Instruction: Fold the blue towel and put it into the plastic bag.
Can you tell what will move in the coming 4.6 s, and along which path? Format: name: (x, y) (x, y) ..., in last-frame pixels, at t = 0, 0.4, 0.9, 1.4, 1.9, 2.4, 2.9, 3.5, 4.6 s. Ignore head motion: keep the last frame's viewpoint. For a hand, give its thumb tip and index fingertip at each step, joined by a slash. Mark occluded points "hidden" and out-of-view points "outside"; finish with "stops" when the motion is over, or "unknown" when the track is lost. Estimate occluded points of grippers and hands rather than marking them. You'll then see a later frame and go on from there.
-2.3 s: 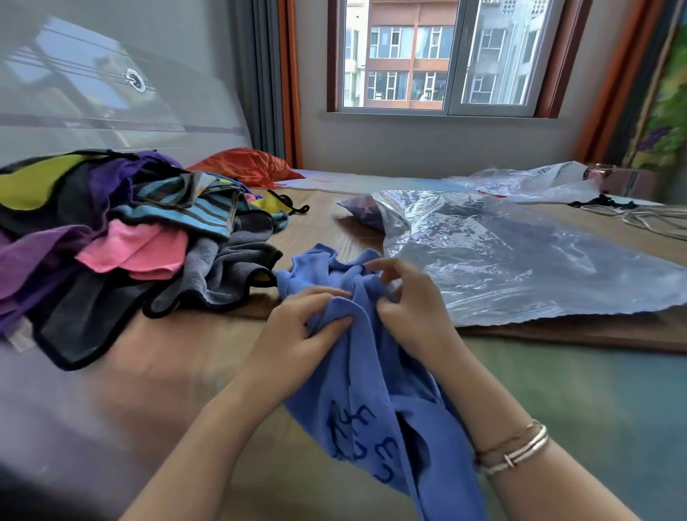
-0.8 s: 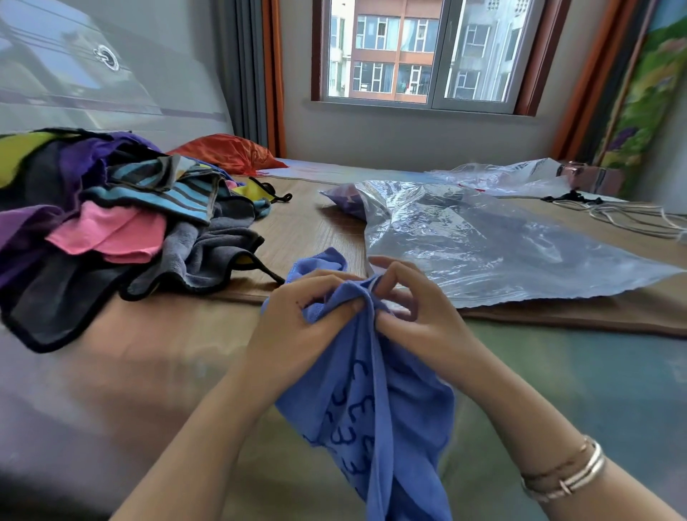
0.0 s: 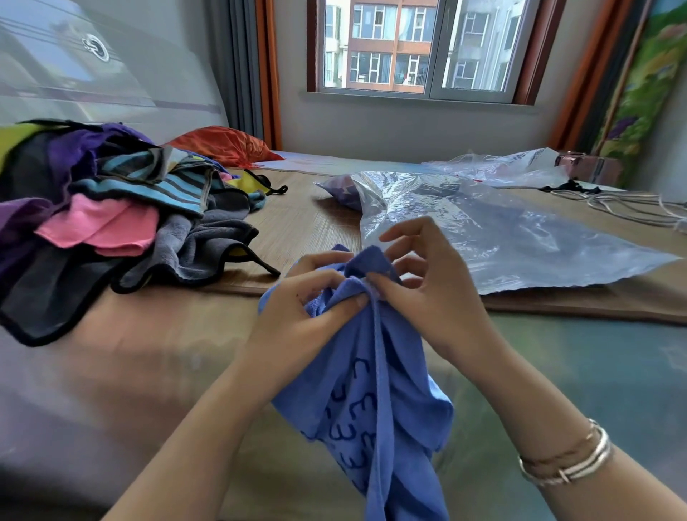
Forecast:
blue Miffy towel: (365, 387) (363, 389) (392, 359) (465, 273) (453, 297) (499, 317) (460, 338) (436, 358) (444, 392)
left hand: (365, 296)/(367, 296) (358, 288)/(349, 299) (401, 265)/(379, 287) (411, 217)/(397, 222) (426, 150)/(410, 183) (458, 198)/(467, 164) (436, 262)/(440, 249) (309, 297)/(273, 302) (318, 378)/(326, 384)
right hand: (366, 276)/(382, 246) (354, 283)/(346, 286) (406, 210)/(396, 213) outside (525, 19)/(506, 32) (487, 25)/(476, 33) (454, 70)/(438, 78) (537, 118)/(519, 132) (521, 196)/(511, 206)

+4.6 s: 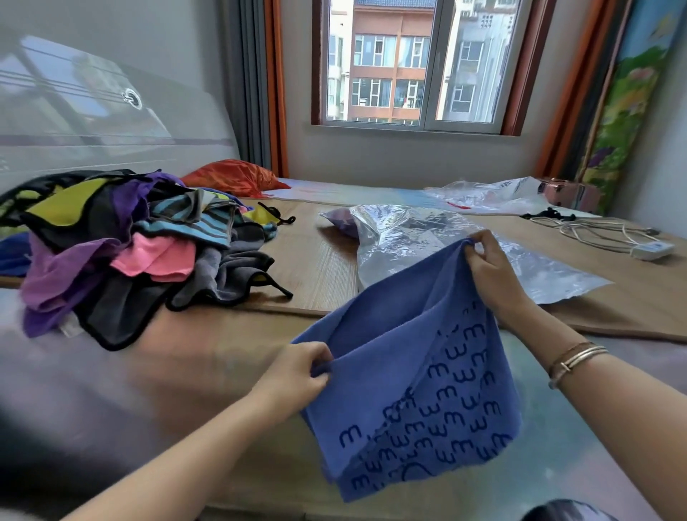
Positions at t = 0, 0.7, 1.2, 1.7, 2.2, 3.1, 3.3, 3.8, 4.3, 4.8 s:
blue Miffy towel: (413, 381) (407, 380) (396, 376) (389, 354) (347, 307) (314, 201) (305, 125) (302, 295) (309, 289) (312, 300)
left hand: (323, 373)/(330, 376) (288, 349)/(294, 341) (274, 330)/(272, 334) (258, 281)/(253, 293) (214, 180)/(217, 188) (207, 113)/(199, 102) (179, 47)/(163, 40) (199, 292)/(178, 299) (226, 244)/(216, 251) (317, 265)/(313, 275)
right hand: (467, 241)/(461, 248) (460, 244)/(455, 249) (455, 242)/(450, 248) (495, 208)/(485, 211) (482, 158)/(472, 159) (434, 97)/(426, 97) (450, 40)/(440, 38) (414, 261)/(423, 269) (398, 233)/(397, 239) (362, 260)/(370, 253)

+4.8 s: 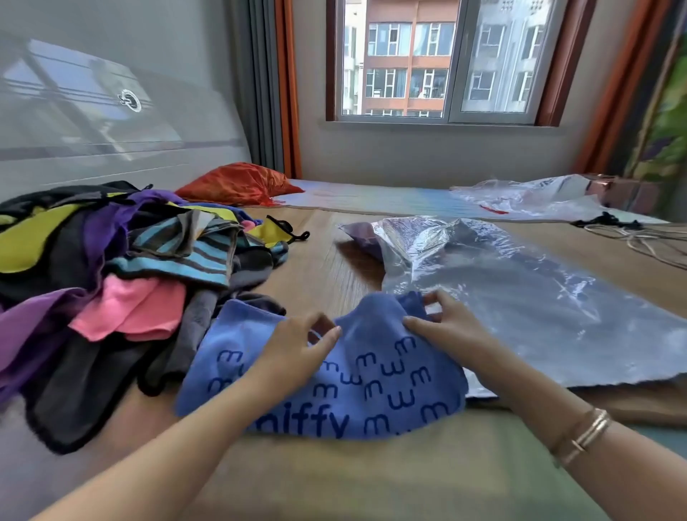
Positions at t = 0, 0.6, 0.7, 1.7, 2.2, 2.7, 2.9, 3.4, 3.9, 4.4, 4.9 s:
blue Miffy towel: (333, 376) (313, 383) (309, 384) (324, 380) (330, 378) (348, 383) (348, 382) (354, 385) (331, 392) (319, 377) (308, 394)
left hand: (338, 325)/(333, 338) (334, 339)/(341, 340) (335, 339)/(341, 338) (336, 337)/(341, 340) (337, 329)/(344, 335) (337, 321)/(343, 326) (339, 322)/(334, 313) (372, 322)/(384, 327) (394, 353)/(386, 325) (423, 364)/(423, 327) (276, 339)/(288, 332)
right hand: (401, 318)/(410, 306) (373, 372)/(374, 344) (367, 361)/(379, 352) (406, 316)/(426, 357) (455, 342)/(461, 340) (444, 425)/(432, 398) (432, 416)/(429, 396) (492, 410)/(495, 404) (446, 396)/(466, 403) (450, 391)/(453, 409) (376, 316)/(379, 313)

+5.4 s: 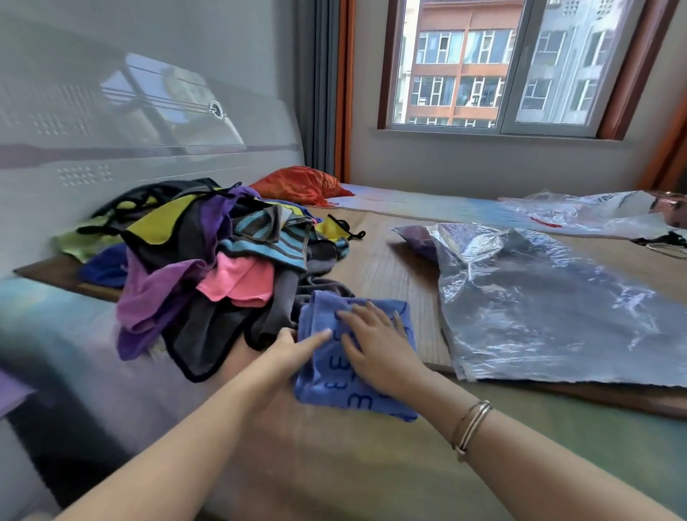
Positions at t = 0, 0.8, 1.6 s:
blue Miffy towel: (349, 357) (671, 370) (683, 407)
clear plastic bag: (542, 306) (509, 275) (530, 299)
left hand: (337, 324)/(312, 340) (577, 385)/(566, 334) (549, 378)/(542, 369)
right hand: (345, 330)/(341, 305) outside outside

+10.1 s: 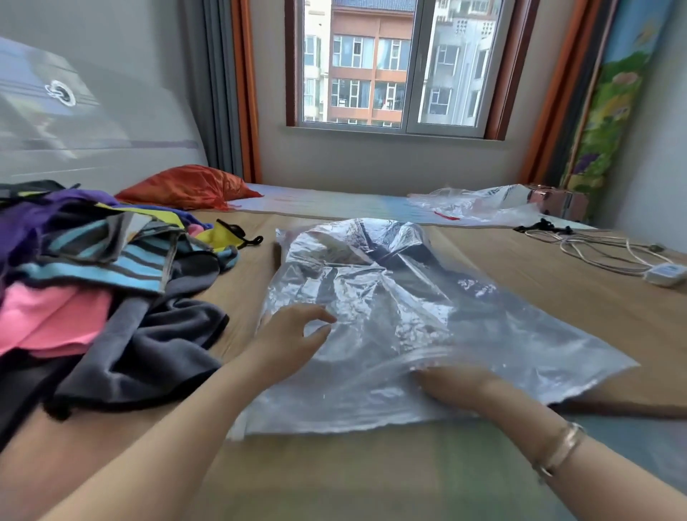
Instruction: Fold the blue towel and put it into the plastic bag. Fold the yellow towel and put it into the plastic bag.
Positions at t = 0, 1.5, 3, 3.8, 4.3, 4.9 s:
clear plastic bag: (403, 328) (434, 455) stops
yellow and gray towel with black trim: (145, 354) (215, 402) (326, 486) outside outside (323, 495)
left hand: (329, 321)/(337, 316) (179, 383)/(199, 387) (211, 407)/(197, 418) (276, 466)/(271, 409) (293, 490)/(299, 408) (239, 511)/(238, 367)
right hand: (408, 360)/(406, 352) (220, 481)/(241, 434) (401, 406)/(404, 420) outside/(291, 483) (309, 467)/(344, 496) (345, 502)/(332, 425)

